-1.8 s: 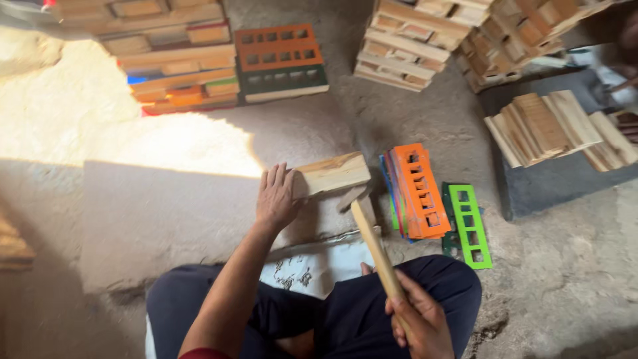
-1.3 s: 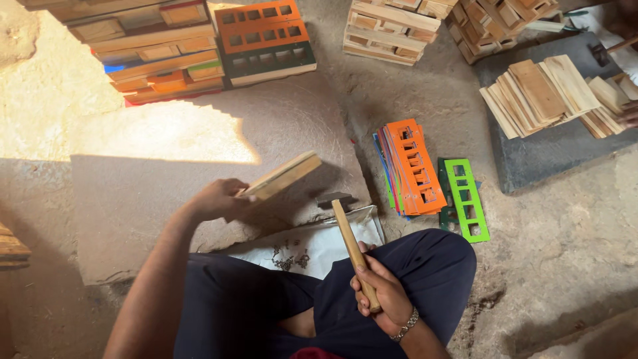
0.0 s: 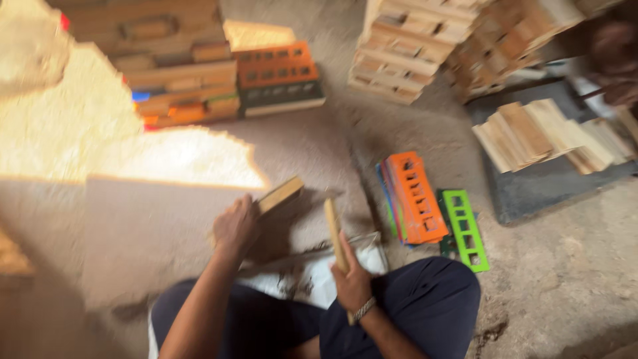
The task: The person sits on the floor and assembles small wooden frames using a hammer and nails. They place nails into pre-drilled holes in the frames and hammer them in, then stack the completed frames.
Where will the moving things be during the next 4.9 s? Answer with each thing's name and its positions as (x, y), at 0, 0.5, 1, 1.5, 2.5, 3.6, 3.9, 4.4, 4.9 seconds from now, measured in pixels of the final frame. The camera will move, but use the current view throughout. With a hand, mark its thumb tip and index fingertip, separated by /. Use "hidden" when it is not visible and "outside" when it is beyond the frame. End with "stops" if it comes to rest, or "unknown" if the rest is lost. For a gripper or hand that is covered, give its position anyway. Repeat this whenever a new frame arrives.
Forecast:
wooden-handled hammer: (335, 234) (323, 245) (250, 248) (347, 226) (352, 216) stops
wooden box frame: (267, 202) (263, 206) (278, 199) (267, 205) (251, 216) (257, 219) (256, 218) (261, 213) (265, 207)
orange plate with cutouts: (416, 196) (416, 196) (416, 196) (416, 196) (414, 191) (255, 214) (254, 214) (259, 208) (263, 202)
left hand: (255, 211)/(248, 207) (233, 235)/(217, 222) (243, 233)/(235, 231) (237, 230)/(238, 230) (226, 244)/(234, 228) (211, 227)/(206, 217) (225, 231)/(196, 211) (225, 240)/(216, 207) (237, 231)/(221, 218)
right hand: (332, 264)/(345, 232) (320, 270)/(327, 237) (271, 279)/(263, 247) (337, 240)/(353, 213) (404, 214)/(415, 209) (289, 234)/(307, 194) (299, 233)/(301, 185) (313, 214)/(289, 176) (305, 220)/(321, 169)

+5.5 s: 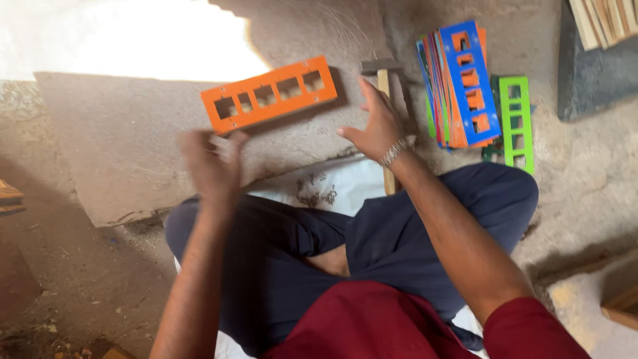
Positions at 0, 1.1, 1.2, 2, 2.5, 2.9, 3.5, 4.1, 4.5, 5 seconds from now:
wooden-handled hammer: (385, 105) (381, 120) (380, 119) (376, 117) (382, 109) (370, 102) (344, 93) (343, 88) (355, 62) (357, 63)
left hand: (251, 144)/(227, 138) (323, 181)/(322, 177) (325, 168)/(321, 162) (291, 67)/(293, 64) (302, 70)/(302, 69) (303, 69)/(304, 66) (303, 70)/(290, 46) (303, 69)/(282, 44) (293, 70)/(278, 43) (292, 68)/(281, 47)
right hand: (341, 137)/(365, 80) (361, 164)/(374, 146) (359, 165)/(372, 146) (352, 170)/(361, 155) (383, 143)/(369, 136) (370, 159)/(381, 129) (356, 152)/(362, 116) (356, 150)/(364, 117) (371, 133)/(386, 94) (368, 129)/(379, 97)

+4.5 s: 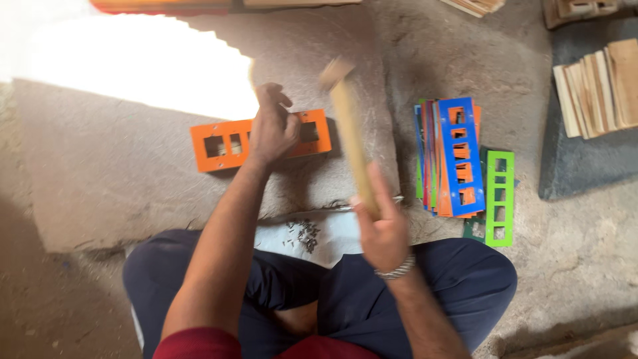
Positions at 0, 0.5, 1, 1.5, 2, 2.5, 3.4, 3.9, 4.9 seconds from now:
wooden-handled hammer: (351, 135) (357, 128) (385, 108) (368, 164) (360, 184) (360, 183) (360, 182) (360, 183) (367, 188)
left hand: (289, 115)/(278, 88) (289, 112)/(281, 91) (290, 113)/(283, 93) (288, 113)/(284, 92) (230, 152)/(216, 101) (216, 156)/(219, 96) (305, 228)/(307, 225) (238, 149)/(238, 146) (230, 117)/(229, 127)
right hand: (358, 200)/(378, 166) (356, 190)/(371, 161) (366, 190)/(389, 165) (360, 210)/(384, 181) (349, 208)/(352, 200) (349, 205)/(350, 197) (350, 205)/(350, 197) (350, 208)/(351, 201) (351, 220)/(370, 189)

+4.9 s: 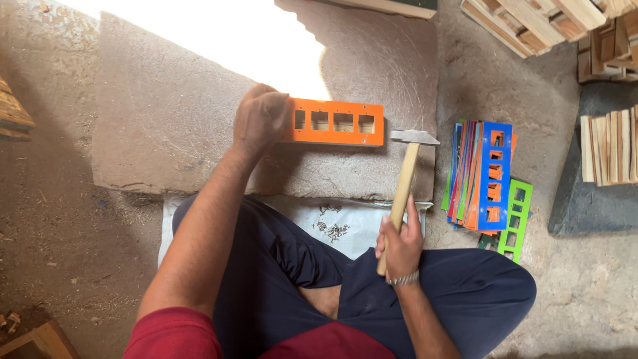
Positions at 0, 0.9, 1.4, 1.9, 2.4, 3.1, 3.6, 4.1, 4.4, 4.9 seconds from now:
wooden-handled hammer: (403, 191) (323, 139) (323, 131) (335, 127) (324, 123) (310, 132) (400, 199) (394, 203) (393, 201) (381, 178)
wooden box frame: (321, 127) (321, 127) (321, 127) (319, 124) (317, 125) (319, 124) (324, 129) (306, 138) (309, 145) (323, 136)
orange plate with cutouts: (321, 122) (321, 122) (321, 122) (319, 120) (317, 121) (319, 120) (324, 124) (308, 133) (311, 140) (324, 152)
left hand: (289, 99)/(285, 107) (286, 100)/(270, 70) (286, 100)/(265, 67) (281, 101)/(257, 65) (267, 104)/(258, 76) (269, 104)/(259, 80) (306, 136)/(309, 92) (310, 170)/(307, 140) (297, 156)/(299, 116) (312, 156)/(300, 130)
right hand: (383, 218)/(403, 193) (329, 185)/(338, 149) (329, 181)/(338, 146) (340, 174)/(355, 137) (333, 172)/(341, 139) (322, 178)/(326, 143) (383, 231)/(407, 203) (377, 224)/(402, 201) (375, 224)/(399, 201) (377, 232)/(397, 199)

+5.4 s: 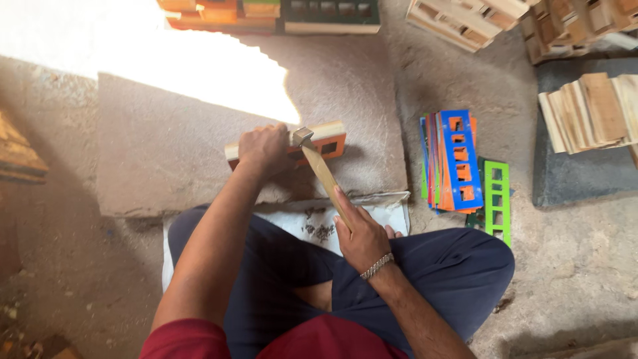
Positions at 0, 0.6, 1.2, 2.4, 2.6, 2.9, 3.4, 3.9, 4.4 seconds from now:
wooden-handled hammer: (323, 175) (371, 166) (354, 181) (353, 177) (345, 173) (338, 155) (326, 147) (329, 143) (363, 92)
wooden box frame: (289, 141) (264, 135) (264, 135) (264, 135) (264, 135) (264, 135) (264, 135) (264, 135) (258, 137)
orange plate with cutouts: (291, 154) (265, 130) (265, 130) (265, 130) (265, 130) (265, 130) (265, 130) (265, 130) (258, 131)
left hand: (295, 167)/(280, 143) (322, 220)/(320, 206) (326, 232)/(322, 233) (298, 123)/(297, 123) (297, 122)/(298, 122) (297, 119)/(297, 116) (297, 120)/(280, 101) (296, 120)/(278, 99) (282, 122)/(272, 96)
right hand: (335, 222)/(340, 187) (360, 201)/(378, 175) (347, 210)/(361, 183) (347, 214)/(363, 186) (345, 213)/(358, 182) (341, 198)/(352, 168) (334, 188)/(340, 156) (336, 188)/(343, 157) (360, 164)/(380, 134)

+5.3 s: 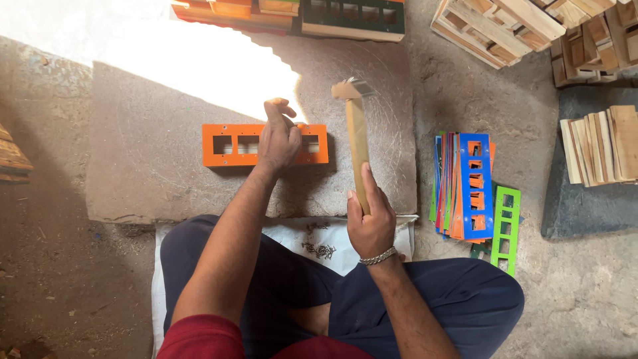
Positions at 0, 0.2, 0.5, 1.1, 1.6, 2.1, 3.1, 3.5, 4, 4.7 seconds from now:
wooden-handled hammer: (357, 143) (333, 156) (366, 212) (366, 212) (367, 212) (372, 214) (293, 173) (272, 152) (272, 143) (390, 74)
left hand: (292, 128)/(284, 105) (291, 127)/(284, 104) (301, 122)/(290, 105) (316, 240)/(317, 229) (329, 229)/(323, 226) (220, 127)/(224, 120) (238, 125)/(237, 124) (233, 125)/(220, 104) (232, 126)/(207, 99) (216, 128)/(195, 101)
right hand: (349, 194)/(363, 166) (340, 199)/(350, 169) (356, 236)/(375, 207) (358, 230)/(368, 207) (359, 231)/(371, 208) (363, 234)/(374, 209) (298, 220)/(308, 182) (287, 198)/(287, 160) (288, 194)/(287, 159) (309, 174)/(330, 150)

